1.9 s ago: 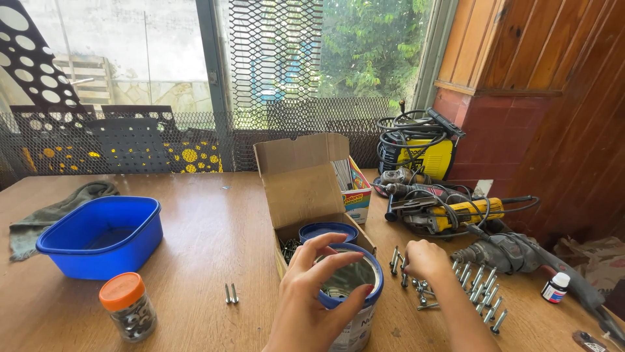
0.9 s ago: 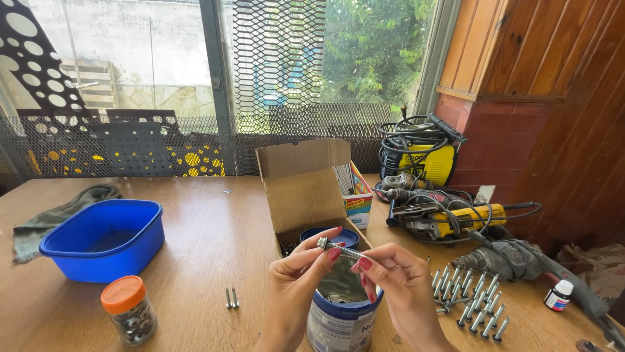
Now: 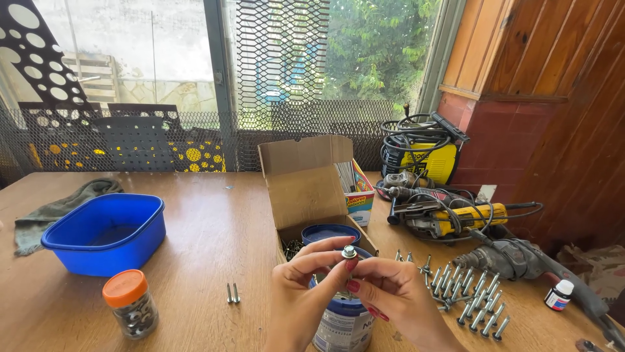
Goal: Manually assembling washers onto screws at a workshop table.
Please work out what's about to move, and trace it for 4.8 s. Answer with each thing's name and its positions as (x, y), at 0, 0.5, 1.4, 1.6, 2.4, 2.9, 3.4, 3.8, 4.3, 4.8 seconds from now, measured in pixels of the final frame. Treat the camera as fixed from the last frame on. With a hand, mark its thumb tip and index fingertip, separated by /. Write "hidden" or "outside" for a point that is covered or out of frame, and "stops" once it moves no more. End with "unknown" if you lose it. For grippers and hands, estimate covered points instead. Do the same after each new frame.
hex-head screw with washer: (349, 271) (349, 276) (355, 277) (366, 295) (358, 281) (360, 292) (357, 281) (361, 286) stops
left hand: (353, 263)/(355, 261) (353, 266)/(351, 268) (359, 275)/(360, 271) (370, 300)/(376, 290) (368, 287)/(366, 278) (361, 280)/(368, 278) (356, 275)/(367, 269) (360, 284)/(363, 277) (363, 283)/(372, 274) (356, 284)/(371, 276)
right hand: (349, 284)/(340, 276) (351, 285)/(341, 282) (349, 294)/(349, 282) (357, 289)/(361, 280) (355, 306)/(356, 287) (364, 301)/(350, 289) (354, 301)/(347, 288) (353, 303)/(361, 297) (353, 303)/(380, 303) (361, 303)/(357, 292)

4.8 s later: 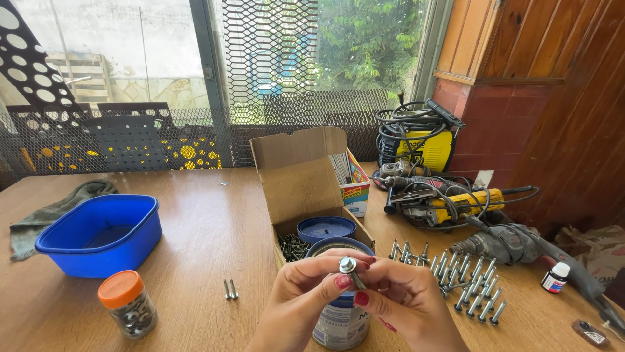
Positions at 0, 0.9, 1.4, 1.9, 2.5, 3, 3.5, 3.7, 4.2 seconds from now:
hex-head screw with washer: (355, 277) (339, 277) (322, 282) (325, 286) (332, 274) (331, 278) (336, 283) (334, 279) (341, 285)
flathead screwdriver with worn handle: hidden hidden hidden hidden (529, 257) (481, 254) (483, 263) (482, 273) (463, 289)
left hand: (347, 279)/(362, 270) (339, 269)/(346, 263) (319, 262)/(328, 257) (321, 267)/(325, 258) (331, 255)/(355, 261) (334, 255)/(354, 264) (345, 265)/(352, 274) (343, 264)/(354, 276) (345, 270)/(351, 289)
right hand: (356, 297)/(352, 286) (331, 315)/(320, 321) unknown

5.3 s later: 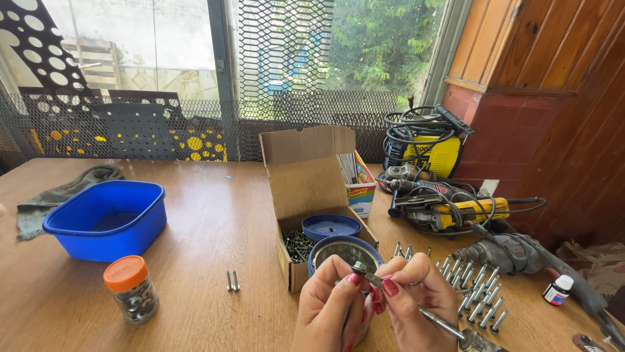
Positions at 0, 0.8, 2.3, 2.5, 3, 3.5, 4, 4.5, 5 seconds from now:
hex-head screw with washer: (352, 287) (353, 287) (358, 295) stops
flathead screwdriver with worn handle: (444, 326) (445, 331) (447, 334) (446, 334) (448, 337) stops
left hand: (355, 272)/(358, 293) (356, 277)/(352, 295) (363, 282)/(355, 302) stops

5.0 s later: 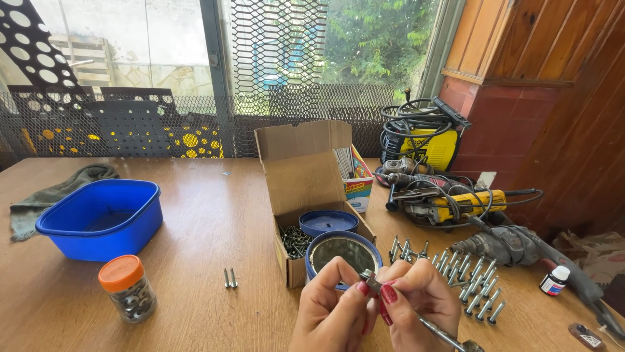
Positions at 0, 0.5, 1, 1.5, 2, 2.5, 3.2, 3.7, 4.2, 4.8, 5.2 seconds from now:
hex-head screw with washer: (357, 295) (357, 294) (362, 296) (360, 296) (365, 302) (363, 305) (384, 335) (391, 332) (392, 334) (385, 330) (382, 329)
flathead screwdriver with worn handle: (444, 335) (446, 337) (444, 335) (444, 338) (440, 340) (406, 301) (429, 341) hidden hidden (417, 336) (411, 331)
left hand: (364, 280)/(356, 299) (363, 276)/(353, 297) (370, 283)/(362, 300) (370, 282)/(358, 302) (375, 289)/(368, 307) (381, 292)/(372, 314) (397, 330)/(404, 327) (410, 329)/(410, 327) (414, 316)/(417, 337) (408, 316)/(407, 334) (400, 313)/(403, 337)
right hand: (387, 288)/(396, 297) (388, 290)/(398, 296) (390, 291)/(399, 295) (395, 294)/(401, 298) (398, 301)/(404, 304) (412, 304)/(418, 306) (446, 342)/(450, 336) (461, 346)/(445, 350) (467, 346)/(446, 351) (447, 343)/(444, 347) (434, 344)/(436, 341)

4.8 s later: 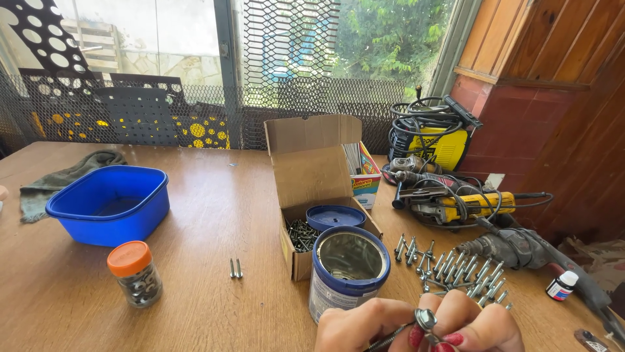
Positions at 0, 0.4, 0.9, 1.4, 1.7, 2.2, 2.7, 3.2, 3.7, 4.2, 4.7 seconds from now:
hex-head screw with washer: (399, 331) (396, 330) (386, 318) (383, 308) (369, 300) (375, 301) (376, 303) (377, 303) (379, 306) (380, 309) (384, 313)
flathead screwdriver with worn handle: (434, 339) (427, 334) (418, 314) (458, 348) (466, 344) (455, 345) (455, 344) (454, 343) (456, 344) stops
left hand: (424, 319)/(422, 337) (415, 315)/(417, 339) (406, 300)/(402, 317) (396, 294)/(390, 312) (382, 287)/(382, 302) (388, 290)/(380, 309) (391, 292)/(383, 313) (391, 291)/(382, 313) (395, 295)/(385, 315) (397, 295)/(382, 313) (403, 297)/(395, 315)
right hand: (465, 349)/outside (451, 349)/(453, 345) (422, 320)/(436, 321) (416, 309)/(429, 315) (419, 297)/(428, 304) (408, 303)/(419, 309) stops

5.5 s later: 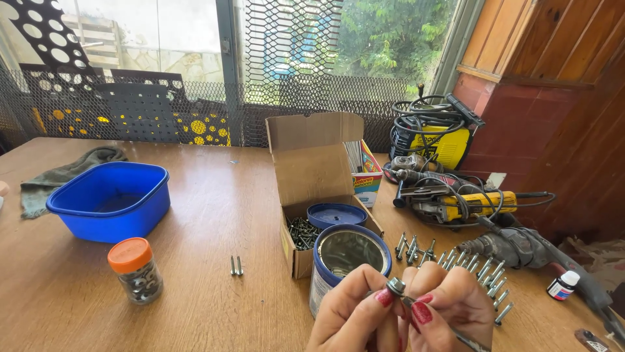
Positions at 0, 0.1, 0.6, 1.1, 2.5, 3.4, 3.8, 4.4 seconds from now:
hex-head screw with washer: (383, 304) (385, 305) (377, 293) (365, 276) (360, 271) (358, 263) (353, 257) (356, 258)
flathead screwdriver with worn handle: (472, 343) (473, 343) (471, 335) (470, 316) (460, 307) (455, 292) (446, 285) (453, 288)
left hand: (387, 289)/(395, 313) (390, 292)/(389, 314) (384, 278)/(380, 299) (372, 261)/(370, 275) (373, 262)/(364, 271) (376, 253)/(366, 270) (368, 249)/(361, 260) (371, 255)/(366, 262)
right hand: (419, 308)/(428, 309) (421, 308)/(430, 310) (409, 291)/(422, 296) (397, 267)/(410, 276) (389, 258)/(398, 267) (382, 246)/(396, 256) (375, 237)/(386, 245) (379, 241)/(391, 248)

